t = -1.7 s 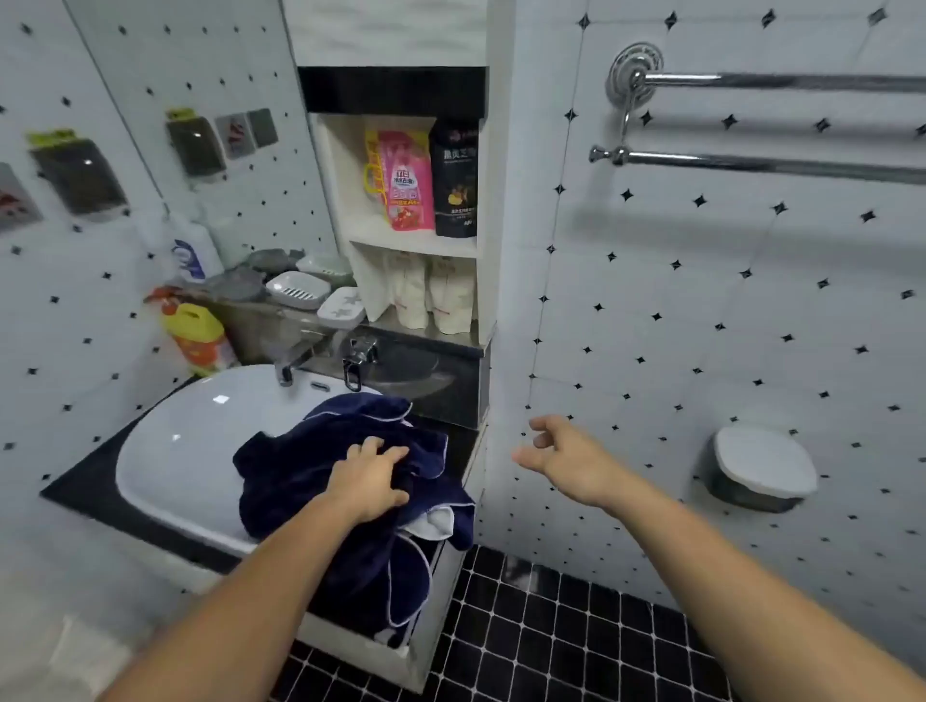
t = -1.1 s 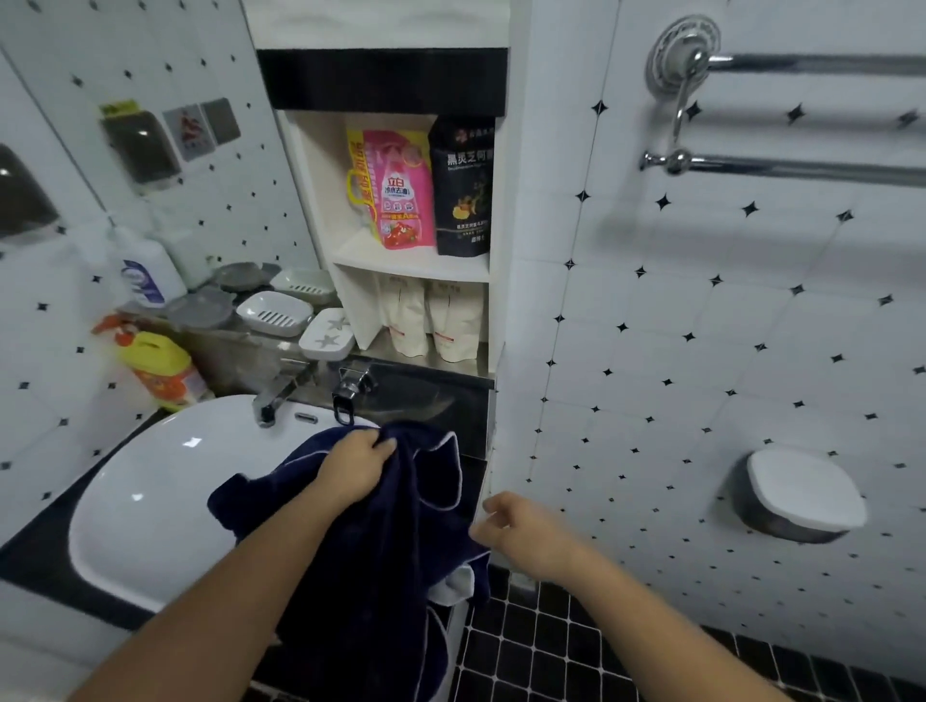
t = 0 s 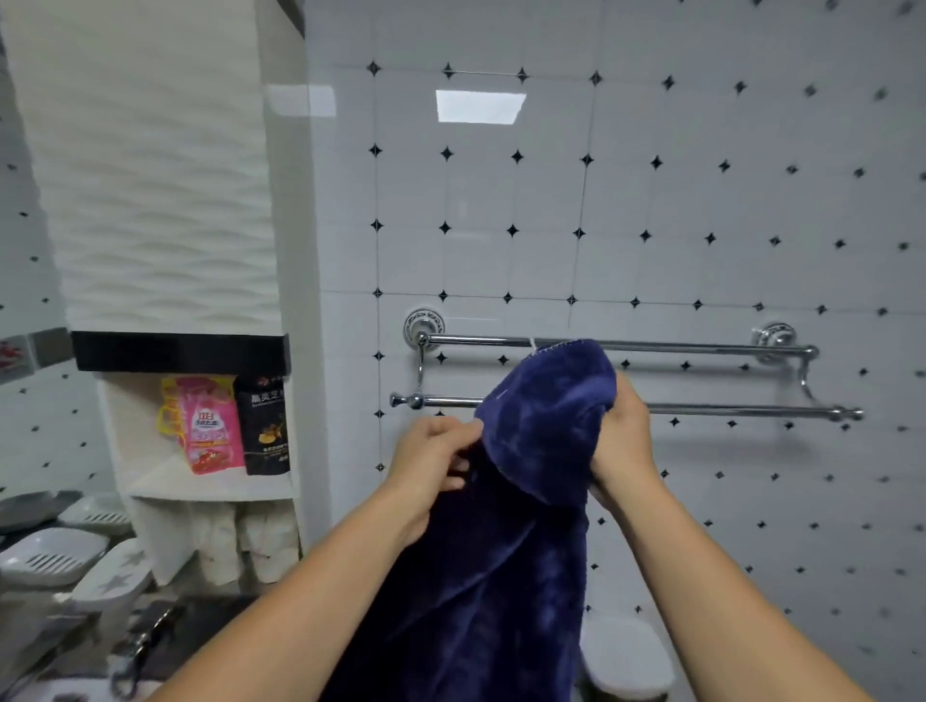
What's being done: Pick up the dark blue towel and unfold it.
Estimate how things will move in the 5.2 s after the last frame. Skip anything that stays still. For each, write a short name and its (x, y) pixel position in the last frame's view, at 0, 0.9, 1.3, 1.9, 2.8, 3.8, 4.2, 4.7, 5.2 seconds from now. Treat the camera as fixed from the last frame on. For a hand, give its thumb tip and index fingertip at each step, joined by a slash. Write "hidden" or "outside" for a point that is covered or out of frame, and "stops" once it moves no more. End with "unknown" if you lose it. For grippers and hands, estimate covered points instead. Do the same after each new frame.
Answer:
dark blue towel: (499, 536) (658, 533) (682, 544) (622, 597) (588, 696) (589, 697) (534, 682) (523, 681) (568, 662)
left hand: (484, 429)/(477, 427) (478, 388)/(508, 384) (523, 406)/(525, 421) (462, 367)/(455, 368) (558, 464)/(567, 483) (557, 508)/(556, 495) (496, 479)/(520, 484) (519, 500)/(526, 472) (510, 507)/(486, 478)
right hand: (579, 387)/(569, 379) (734, 418)/(715, 413) (734, 415)/(719, 416) (723, 524)/(734, 510) (598, 481)/(608, 485) (606, 475)/(616, 479) (604, 572)/(613, 586) (506, 507)/(512, 490) (539, 496)/(578, 500)

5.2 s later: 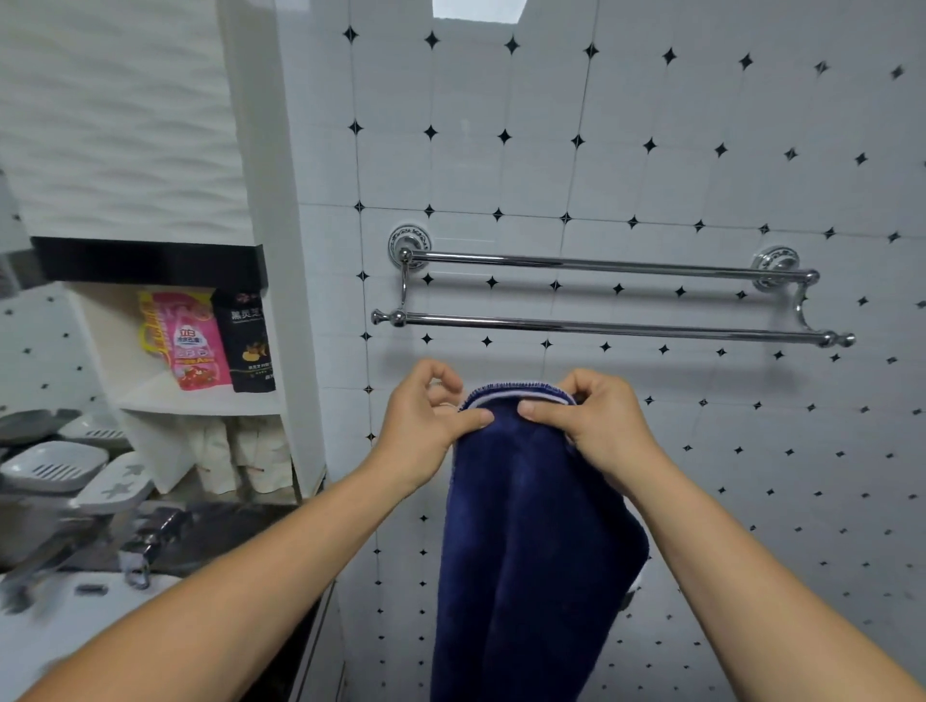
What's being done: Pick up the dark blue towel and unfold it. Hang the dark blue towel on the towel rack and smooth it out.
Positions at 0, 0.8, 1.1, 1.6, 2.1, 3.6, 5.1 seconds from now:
dark blue towel: (528, 550) (540, 511) (494, 517) (450, 507) (480, 507) (528, 560) (540, 448)
left hand: (486, 419)/(462, 390) (508, 356)/(502, 350) (478, 327)/(478, 321) (418, 324)/(415, 316) (370, 379)/(366, 374) (407, 457)/(403, 456) (414, 355)/(408, 350)
right hand: (515, 409)/(552, 412) (541, 409)/(566, 375) (532, 529)/(515, 501) (556, 575)/(590, 559) (628, 427)/(646, 411) (663, 447)/(661, 445) (636, 373)/(638, 364)

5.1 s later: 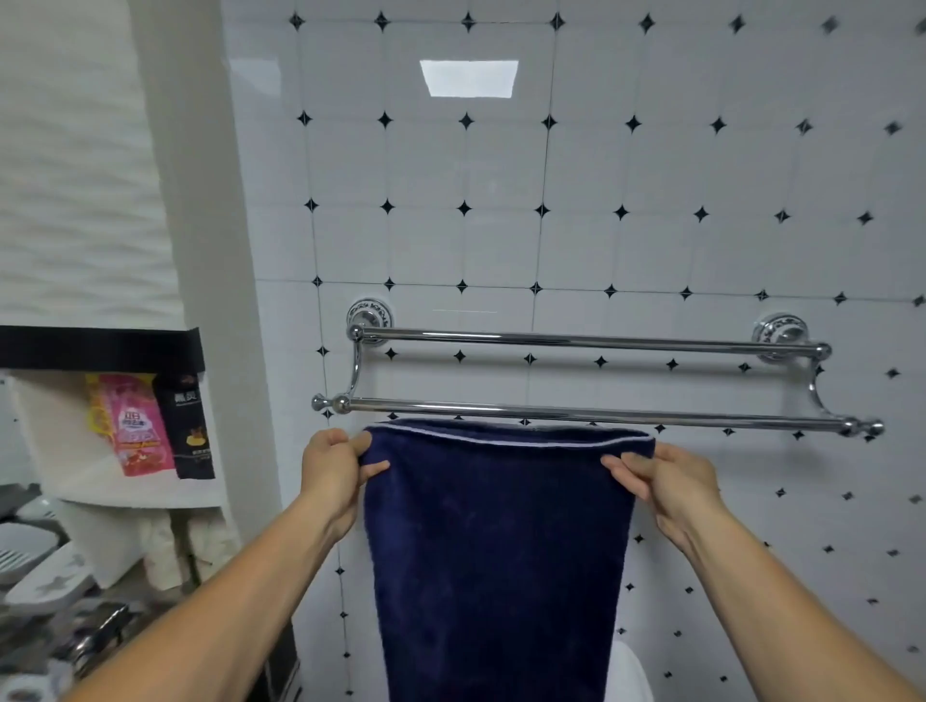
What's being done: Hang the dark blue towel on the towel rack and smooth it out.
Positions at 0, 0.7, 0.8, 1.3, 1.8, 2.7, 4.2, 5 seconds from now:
dark blue towel: (503, 557) (509, 456) (512, 441) (534, 404) (538, 397) (536, 400) (512, 469) (507, 479)
left hand: (364, 442)/(355, 437) (418, 376)/(415, 350) (415, 360)/(415, 338) (425, 333)/(410, 306) (431, 323)/(410, 311) (420, 327)/(422, 365) (417, 437)/(421, 455) (401, 594)/(396, 617)
right hand: (620, 463)/(623, 450) (638, 367)/(644, 360) (639, 354)/(647, 341) (686, 334)/(674, 325) (655, 330)/(677, 320) (669, 330)/(641, 359) (639, 446)/(644, 459) (619, 624)/(626, 623)

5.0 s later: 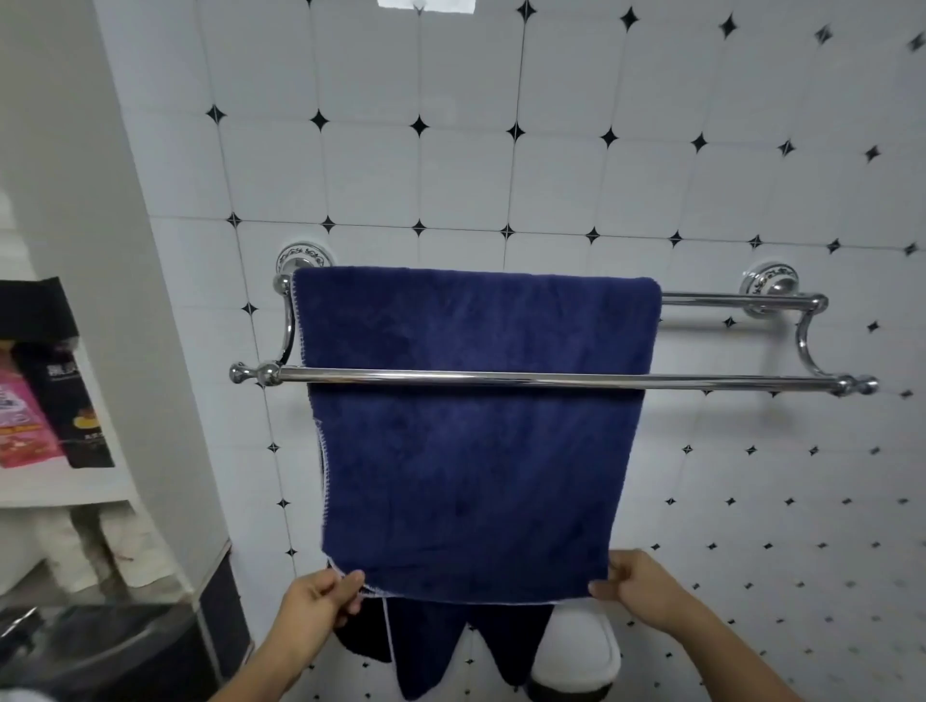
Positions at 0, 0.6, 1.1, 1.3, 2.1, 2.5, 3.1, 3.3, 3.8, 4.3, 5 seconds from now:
dark blue towel: (475, 449) (476, 446) (483, 457) (480, 448) (517, 439) (523, 411) (510, 438) (512, 428) (504, 447) (506, 441) (520, 432)
left hand: (359, 579)/(354, 604) (342, 391)/(344, 373) (362, 454)/(366, 449) (326, 393)/(296, 430) (388, 285)/(388, 283) (383, 255)/(385, 238) (388, 271)/(405, 283) (361, 259)/(370, 269) (375, 298)/(375, 293) (372, 329)/(334, 308) (377, 302)/(375, 287)
right hand: (592, 593)/(600, 593) (595, 385)/(595, 374) (623, 420)/(618, 424) (697, 326)/(688, 362) (665, 275)/(643, 261) (672, 279)/(663, 265) (678, 284)/(668, 287) (700, 272)/(692, 269) (638, 328)/(645, 326) (662, 331)/(655, 325) (672, 300)/(665, 298)

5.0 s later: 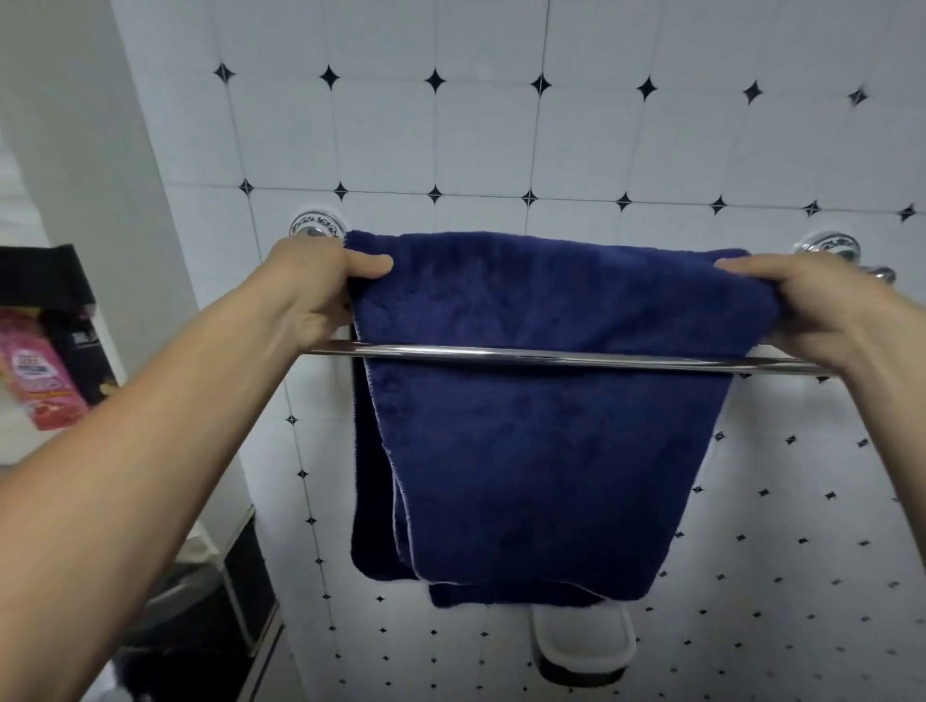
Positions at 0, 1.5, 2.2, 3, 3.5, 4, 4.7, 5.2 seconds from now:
dark blue towel: (535, 412) (539, 420) (548, 428) (557, 433) (549, 439) (550, 441) (525, 403) (544, 395)
left hand: (387, 273)/(387, 257) (395, 407)/(405, 405) (356, 374)/(362, 371) (341, 393)/(338, 391) (475, 497)/(462, 465) (413, 415)/(413, 387) (395, 313)/(399, 302) (402, 293)/(396, 288)
right hand: (710, 273)/(702, 272) (664, 403)/(669, 421) (705, 410)/(705, 410) (677, 441)/(677, 434) (686, 452)/(720, 457) (516, 388)/(515, 390) (446, 264)/(429, 261) (502, 219)/(497, 239)

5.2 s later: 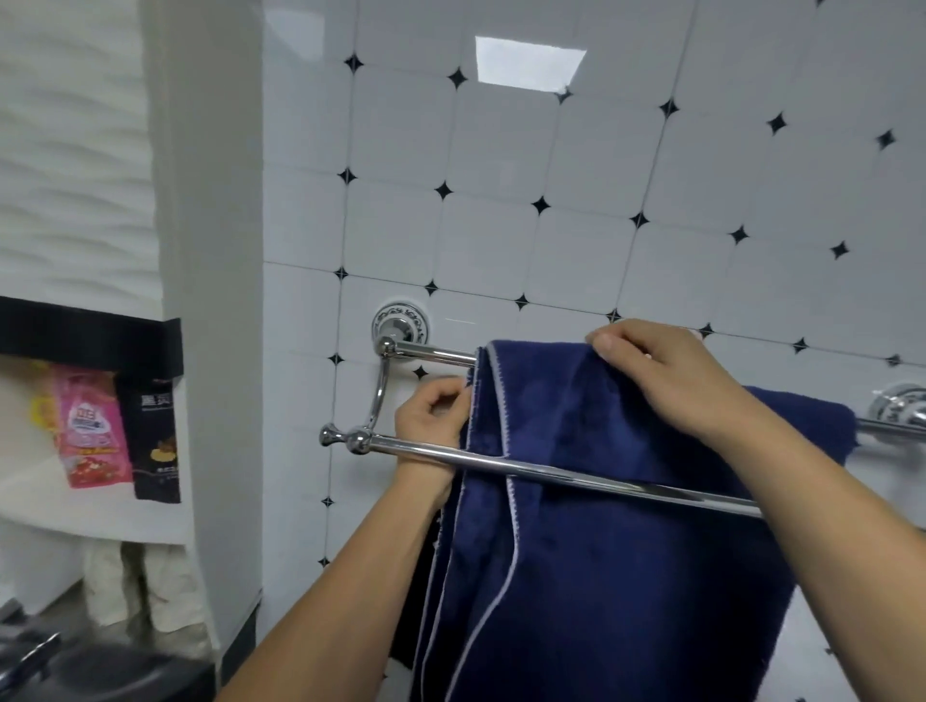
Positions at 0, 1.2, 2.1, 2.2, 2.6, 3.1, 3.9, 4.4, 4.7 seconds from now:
dark blue towel: (629, 528) (626, 521) (617, 546) (619, 546) (615, 548) (633, 565) (623, 576) (635, 580) (633, 576)
left hand: (477, 392)/(474, 388) (426, 473)/(444, 459) (473, 375)/(476, 351) (469, 366)/(467, 342) (453, 347)/(443, 332) (507, 381)/(485, 387) (471, 402)/(457, 408) (460, 364)/(462, 377) (464, 389)/(459, 389)
right hand: (599, 341)/(590, 357) (816, 383)/(794, 379) (788, 395)/(780, 404) (794, 405)/(783, 406) (841, 403)/(835, 412) (830, 440)/(830, 437) (810, 493)/(818, 471) (822, 484)/(828, 469) (802, 465)/(821, 476)

